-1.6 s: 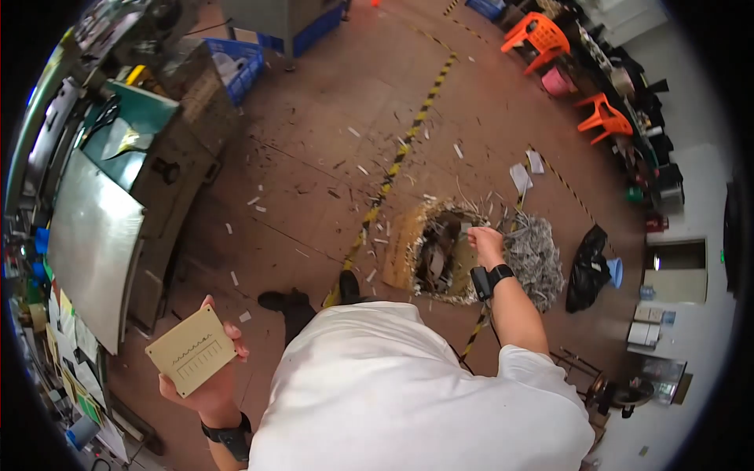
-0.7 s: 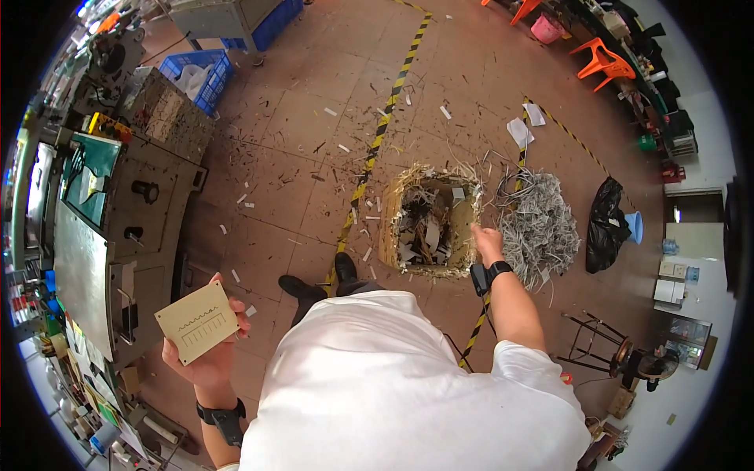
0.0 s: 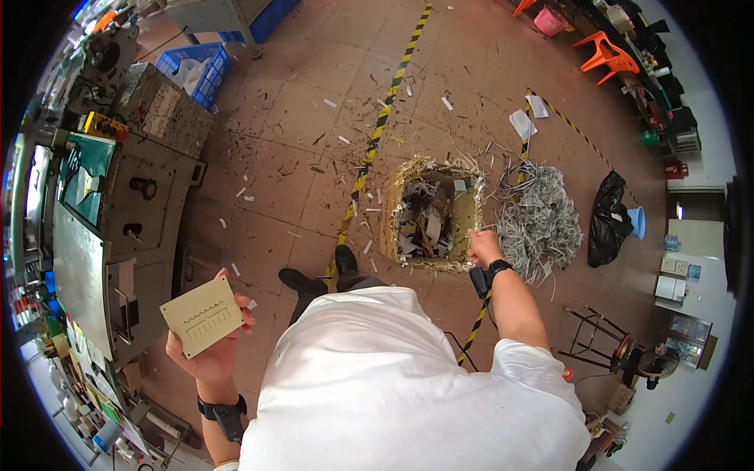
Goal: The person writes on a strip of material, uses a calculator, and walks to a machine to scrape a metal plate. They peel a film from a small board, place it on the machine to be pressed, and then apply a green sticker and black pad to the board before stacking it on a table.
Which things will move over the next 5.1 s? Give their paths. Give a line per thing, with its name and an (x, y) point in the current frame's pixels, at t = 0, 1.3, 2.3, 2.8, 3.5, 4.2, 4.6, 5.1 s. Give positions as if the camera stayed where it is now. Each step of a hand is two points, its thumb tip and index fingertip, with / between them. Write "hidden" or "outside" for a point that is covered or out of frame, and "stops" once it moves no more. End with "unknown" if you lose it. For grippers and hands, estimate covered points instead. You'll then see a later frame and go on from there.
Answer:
wooden die board with green and red pads: (201, 316) (112, 381) (109, 390) stops
shiny metal plate with blue rails: (80, 277) (80, 277) (88, 271) (83, 276) (64, 230) (90, 182) (90, 202) (66, 213)
left hand: (168, 329)/(219, 274) (129, 381)/(103, 361) (107, 345)/(115, 345) (93, 361)/(96, 332) (108, 272)/(120, 241) (101, 259)/(106, 238) (81, 281)/(94, 274) (52, 279)/(64, 277)
right hand: (470, 229)/(471, 245) (245, 212)/(249, 205) (157, 347)/(152, 321) (143, 361)/(137, 335) (69, 327)/(91, 318) (40, 167)/(56, 156) (69, 155)/(76, 162) (58, 169)/(63, 173)

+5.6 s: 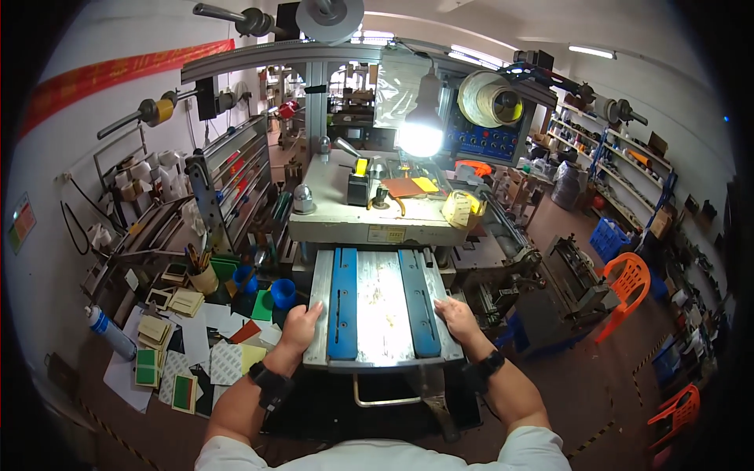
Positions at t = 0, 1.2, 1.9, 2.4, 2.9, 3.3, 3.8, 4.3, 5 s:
shiny metal plate with blue rails: (379, 306) (376, 271) (383, 253) (383, 253) (383, 253) (383, 253) hidden hidden hidden
dark steel plate with handles: (375, 269) (375, 269) (375, 269) (375, 269) (375, 269) (375, 269) (358, 260) (363, 261) (369, 284)
left hand: (319, 303)/(325, 316) (371, 290)/(370, 266) (371, 241)/(364, 214) (377, 241)/(370, 214) (306, 386)/(304, 368) (294, 403)/(288, 390) (296, 402)/(292, 399) (303, 400)/(297, 402) (305, 404)/(298, 404)
right hand: (435, 301)/(428, 305) (388, 303)/(383, 313) (417, 255)/(421, 263) (406, 288)/(409, 296) (406, 284)/(412, 289) (408, 286)/(416, 287) (375, 284)/(385, 280) (375, 286)/(387, 280) (380, 330)/(390, 329)

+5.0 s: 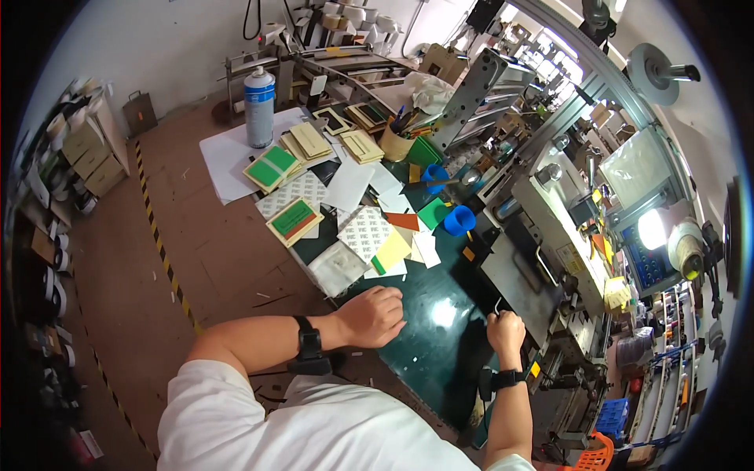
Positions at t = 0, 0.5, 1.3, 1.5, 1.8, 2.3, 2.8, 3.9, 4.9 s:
dark steel plate with handles: (521, 278) (511, 299) (496, 324) (505, 333) (502, 335) (488, 328) (490, 336) stops
metal scraper with dark handle: (477, 412) hidden hidden hidden (466, 424) (520, 457) (506, 401) (508, 390) (507, 379)
wooden die board with green and orange pads: hidden (530, 319) (530, 319) (530, 319) (530, 319) (530, 319) (530, 319) (530, 319) (518, 336)
left hand: (401, 324)/(396, 319) (402, 313)/(394, 309) (391, 304)/(388, 303) (407, 322)/(407, 321) (447, 417)/(446, 407) (448, 414)/(433, 399) (446, 434)/(439, 419) (494, 419)/(507, 399) (493, 358)/(524, 323)
right hand: (493, 316)/(497, 322) (473, 342)/(478, 349) (421, 398)/(434, 398) (461, 431)/(472, 421) (455, 429)/(470, 426) outside (508, 438)/(522, 427) (544, 452)/(561, 420) (508, 410)/(516, 401)

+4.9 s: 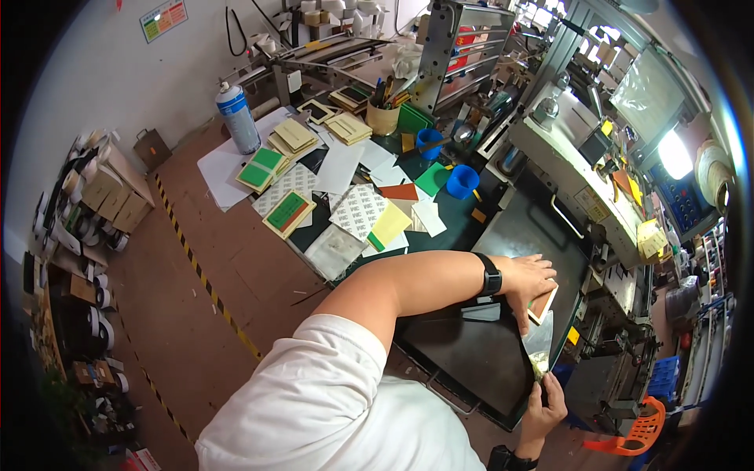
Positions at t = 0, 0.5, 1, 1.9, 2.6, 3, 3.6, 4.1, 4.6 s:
metal scraper with dark handle: (538, 351) (549, 340) (545, 399) (525, 404) hidden hidden hidden hidden hidden
wooden die board with green and orange pads: (541, 301) (544, 303) (542, 286) (521, 273) (498, 338) (461, 393) (409, 396) (210, 225) (185, 176)
plain slotted wooden board: (293, 134) (293, 134) (293, 134) (293, 134) (293, 134) (293, 134) (293, 134) (293, 134) (314, 125)
left hand: (520, 328)/(552, 285) (524, 322)/(565, 281) (520, 310)/(568, 265) (500, 309)/(536, 237) (477, 385)/(500, 269) (451, 413)/(483, 338) (415, 407)/(428, 339) (251, 287)/(224, 189) (204, 227)/(200, 160)
right hand: (541, 386)/(550, 375) (560, 380)/(569, 368) (540, 427)/(548, 421) (518, 406)/(533, 394) (490, 369)/(483, 361) (461, 390)/(449, 390) (424, 384)/(413, 385) (314, 203)/(323, 200) (323, 141)/(339, 135)

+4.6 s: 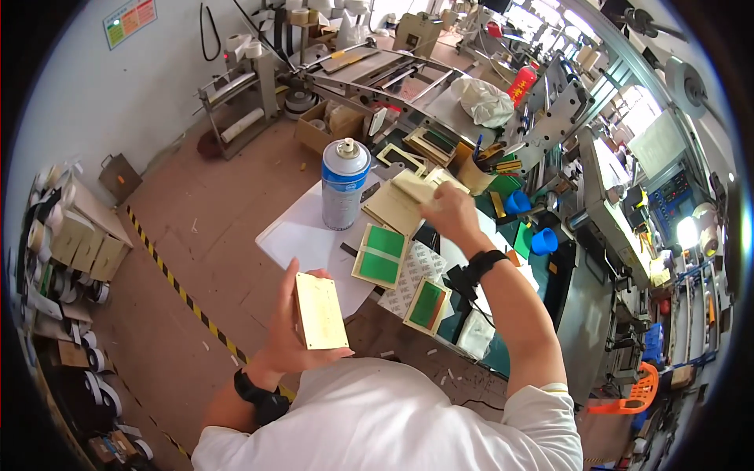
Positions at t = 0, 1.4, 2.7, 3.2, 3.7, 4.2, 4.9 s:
wooden die board with green and orange pads: (320, 311) (294, 290) (300, 271) (428, 362) (494, 446) (477, 452) (329, 456)
wooden die board with two green pads: (381, 256) (448, 236) (324, 261) stops
plain slotted wooden board: (415, 187) (404, 203) stops
left hand: (349, 358)/(298, 260) (324, 328)/(269, 245) (314, 318)/(267, 225) (427, 415)/(436, 308) (491, 470)/(530, 427) outside/(517, 440) outside/(305, 453)
right hand: (424, 207)/(439, 199) (434, 273)/(457, 225) (433, 332)/(447, 307) (428, 374)/(430, 365) (481, 448)/(470, 451) (468, 455)/(458, 454) (347, 453)/(340, 455)

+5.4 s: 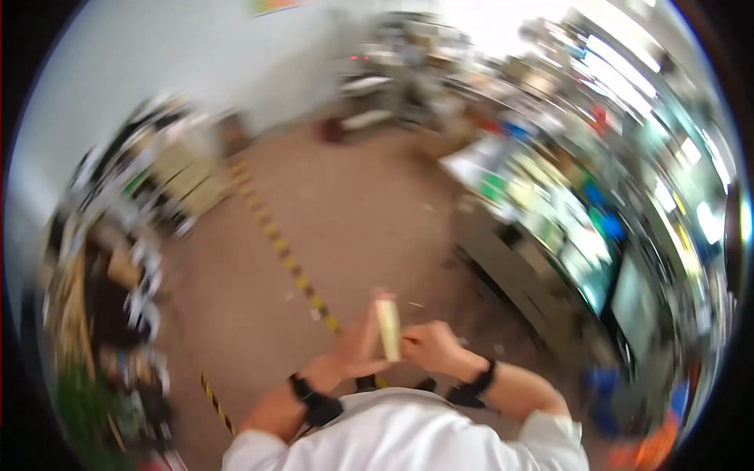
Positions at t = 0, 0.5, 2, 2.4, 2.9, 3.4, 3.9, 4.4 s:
wooden die board with green and orange pads: (388, 329) (432, 343) (502, 379) (498, 385) (488, 388) (492, 370) stops
left hand: (405, 361)/(384, 292) (442, 377)/(429, 295) (500, 416)/(502, 330) (486, 415)/(514, 345) (482, 425)/(501, 343) (483, 383)/(507, 343) (474, 376)/(503, 354) (485, 375)/(507, 353)
right hand: (404, 344)/(405, 345) (478, 319)/(470, 322) (513, 370)/(506, 369) (503, 369)/(497, 372) (507, 360)/(508, 359) (523, 354)/(523, 350) (513, 352)/(514, 346) (532, 347)/(536, 339)

